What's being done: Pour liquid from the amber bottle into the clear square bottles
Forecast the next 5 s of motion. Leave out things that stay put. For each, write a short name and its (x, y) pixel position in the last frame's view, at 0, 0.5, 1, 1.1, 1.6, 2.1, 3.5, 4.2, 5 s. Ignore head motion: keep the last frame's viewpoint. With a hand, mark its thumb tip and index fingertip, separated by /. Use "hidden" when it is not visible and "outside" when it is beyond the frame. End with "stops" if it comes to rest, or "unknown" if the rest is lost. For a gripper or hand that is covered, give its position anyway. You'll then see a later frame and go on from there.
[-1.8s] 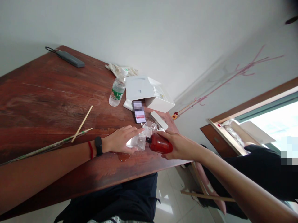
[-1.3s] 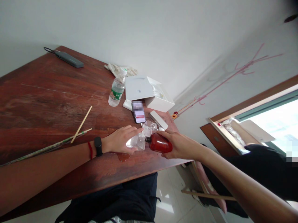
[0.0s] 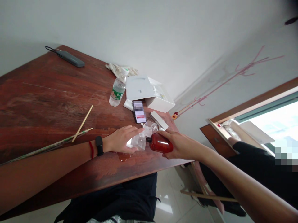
amber bottle: (160, 144) (160, 144) (160, 144) (159, 144) (158, 147) (162, 143) (135, 140) (137, 135) (132, 138)
clear square bottle: (137, 142) (136, 142) (137, 142) (137, 142) (137, 142) (135, 140) (116, 117) stops
left hand: (136, 149)/(145, 131) (135, 149)/(144, 131) (136, 149)/(144, 130) (136, 148)/(144, 130) (137, 149)/(144, 131) (134, 148)/(140, 129) (118, 119)/(108, 105) (119, 117)/(114, 98) (128, 130)/(130, 129)
right hand: (164, 156)/(154, 134) (164, 156)/(155, 134) (164, 156)/(154, 134) (163, 156)/(154, 134) (159, 159)/(154, 134) (156, 155)/(161, 133) (131, 160)/(136, 125) (133, 151)/(138, 122) (130, 158)/(132, 125)

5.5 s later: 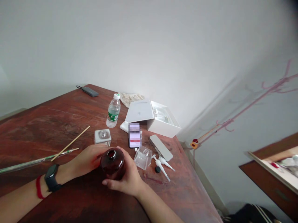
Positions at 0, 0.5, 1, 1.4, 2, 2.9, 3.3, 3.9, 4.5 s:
right hand: (102, 189)/(117, 148) (100, 192)/(116, 148) (100, 192)/(116, 148) (100, 193)/(115, 149) (100, 193)/(114, 149) (102, 187)/(114, 150) (100, 190)/(112, 151) (101, 189)/(113, 150) (100, 195)/(111, 152)

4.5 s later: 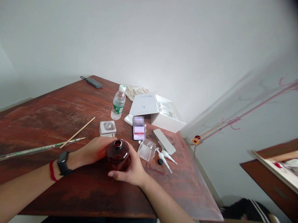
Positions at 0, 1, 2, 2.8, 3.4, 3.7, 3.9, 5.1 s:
amber bottle: (118, 155) (112, 160) (109, 166) (110, 166) (128, 153) (136, 143) (135, 142) (131, 145)
clear square bottle: (147, 150) (147, 150) (147, 148) (116, 135) (111, 139) (112, 142) (111, 144) (111, 149)
left hand: (116, 148)/(120, 148) (140, 130)/(139, 131) (141, 159)/(151, 142) (111, 139)/(117, 124) (107, 145)/(111, 133) (110, 149)/(110, 138) (110, 151)/(111, 140) (108, 158)/(109, 146)
right hand: (107, 181)/(117, 143) (102, 191)/(112, 146) (103, 198)/(109, 148) (105, 200)/(108, 150) (122, 176)/(126, 139) (127, 152)/(138, 132) (125, 152)/(136, 133) (121, 156)/(132, 134)

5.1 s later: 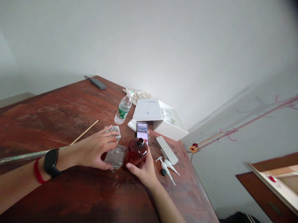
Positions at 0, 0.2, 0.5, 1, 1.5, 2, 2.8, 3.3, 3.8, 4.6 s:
left hand: (112, 167)/(113, 154) (112, 168)/(115, 153) (112, 167)/(115, 153) (115, 151)/(112, 152) (106, 139)/(117, 141) (110, 143)/(116, 148) (115, 162)/(124, 141) (114, 163)/(124, 135) (105, 167)/(123, 134) (106, 165)/(122, 136)

